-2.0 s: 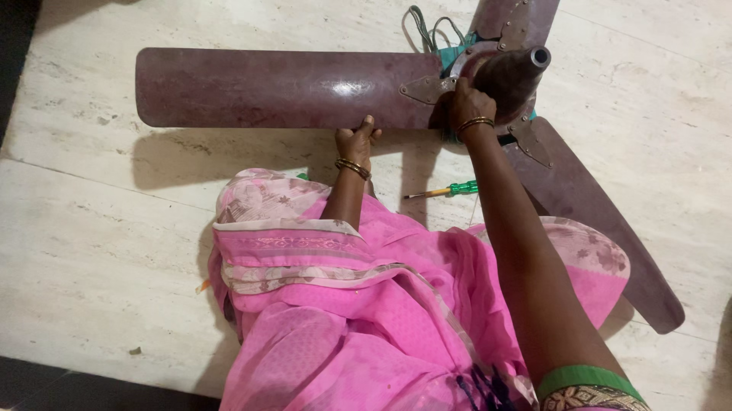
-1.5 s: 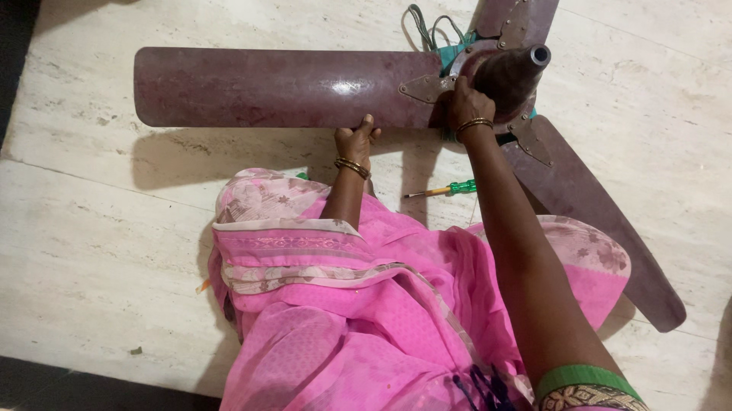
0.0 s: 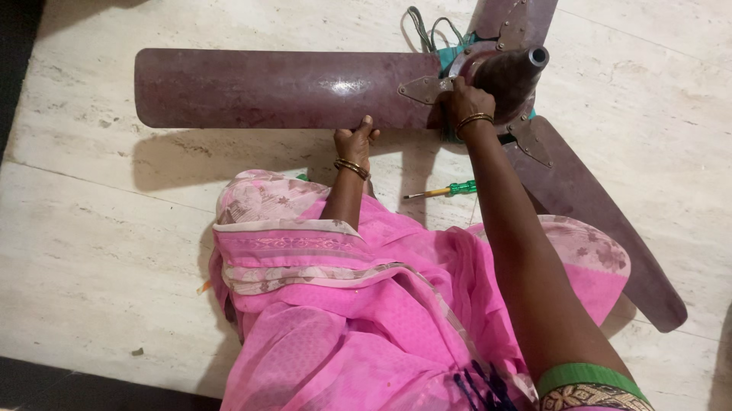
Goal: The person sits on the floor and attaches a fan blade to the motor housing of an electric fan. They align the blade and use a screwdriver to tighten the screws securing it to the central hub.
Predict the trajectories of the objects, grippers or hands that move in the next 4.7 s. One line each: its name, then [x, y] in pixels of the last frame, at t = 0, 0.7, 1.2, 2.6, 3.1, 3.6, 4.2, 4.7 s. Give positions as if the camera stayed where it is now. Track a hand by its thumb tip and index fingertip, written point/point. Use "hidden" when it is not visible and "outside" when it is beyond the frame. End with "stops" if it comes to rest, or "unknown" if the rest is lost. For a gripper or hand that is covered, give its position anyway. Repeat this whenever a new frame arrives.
right hand: [448, 95]/[460, 88] [460, 92]/[462, 84] [464, 75]/[459, 75] [459, 77]/[460, 77] [454, 81]/[452, 79] [450, 78]/[463, 74] [447, 81]/[456, 75] [449, 80]/[451, 78]

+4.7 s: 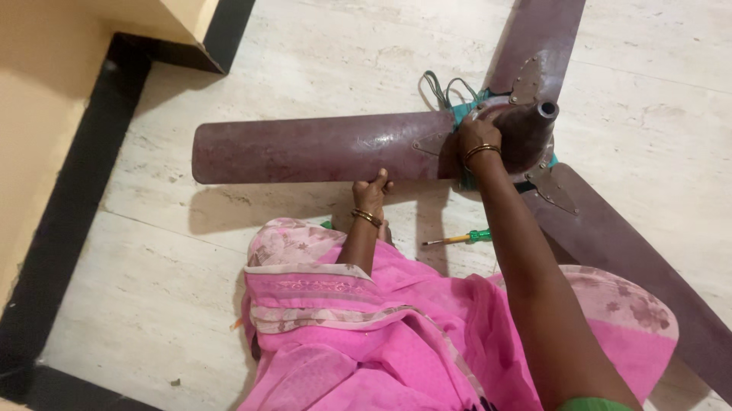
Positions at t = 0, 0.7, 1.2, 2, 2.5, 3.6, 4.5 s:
right hand: [467, 129]/[470, 127] [469, 127]/[470, 128] [468, 131]/[467, 134] [468, 133]/[469, 131] [466, 132]/[467, 131] [466, 132]/[469, 132] [493, 224]/[491, 221]

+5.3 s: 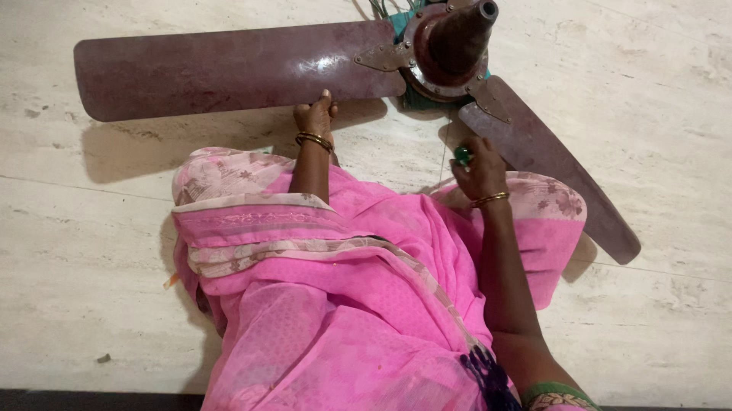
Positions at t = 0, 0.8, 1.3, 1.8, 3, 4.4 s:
maroon fan blade: [242, 71] [244, 67] [245, 67] [244, 64] [260, 71] [267, 69]
green-handled screwdriver: [462, 156] [447, 60] [442, 56] [442, 58] [456, 50] [461, 48]
right hand: [454, 161]/[462, 147] [468, 62]/[482, 46] [461, 57]/[475, 43] [462, 58]/[475, 44] [458, 25]/[478, 10] [468, 27]/[478, 15]

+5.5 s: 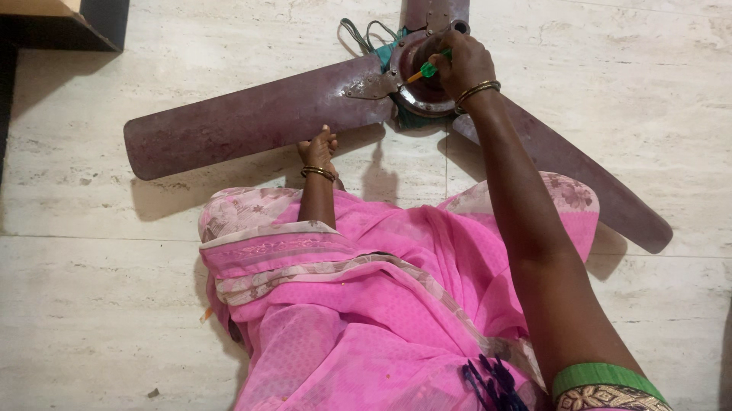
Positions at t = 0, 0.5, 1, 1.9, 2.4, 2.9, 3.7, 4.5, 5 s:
green-handled screwdriver: [424, 72] [420, 74] [412, 69] stops
right hand: [433, 57]/[445, 50] [426, 61]/[440, 44] [415, 51]/[435, 44] [428, 64]/[414, 52] [419, 62]/[410, 51] [412, 65]/[411, 51] [415, 52]/[415, 48] [413, 50]/[413, 46] [418, 55]/[416, 51]

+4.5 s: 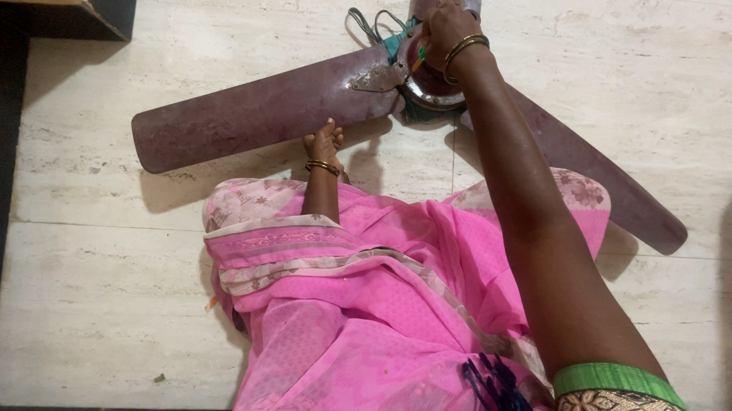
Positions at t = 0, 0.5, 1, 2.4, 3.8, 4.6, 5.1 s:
green-handled screwdriver: [421, 57] [423, 59] [434, 63] [421, 48] [419, 45] [410, 39] [415, 37]
left hand: [332, 120]/[332, 128] [332, 121]/[333, 130] [332, 121]/[331, 128] [331, 122]/[329, 128] [355, 140]/[333, 127] [374, 145]/[362, 125] [373, 147]/[364, 129]
right hand: [425, 42]/[425, 38] [430, 47]/[428, 43] [443, 54]/[439, 50] [437, 41]/[428, 35] [437, 26]/[431, 8] [421, 11]/[418, 5] [427, 12]/[428, 2]

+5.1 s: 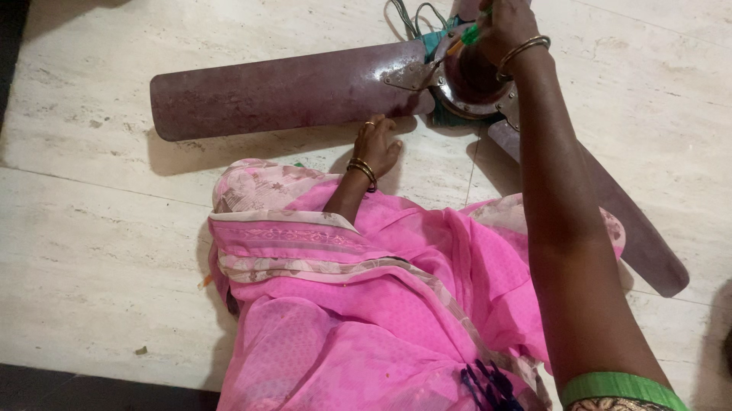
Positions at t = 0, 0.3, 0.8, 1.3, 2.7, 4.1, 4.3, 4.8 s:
green-handled screwdriver: [465, 40] [463, 43] [463, 45] [457, 45] [457, 44] [466, 53] [468, 53] [479, 48]
right hand: [484, 17]/[486, 7] [474, 14]/[492, 13] [476, 20]/[492, 9] [463, 26]/[483, 11] [472, 14]/[480, 14] [489, 38]/[484, 32] [490, 40]/[487, 34] [506, 38]/[500, 29]

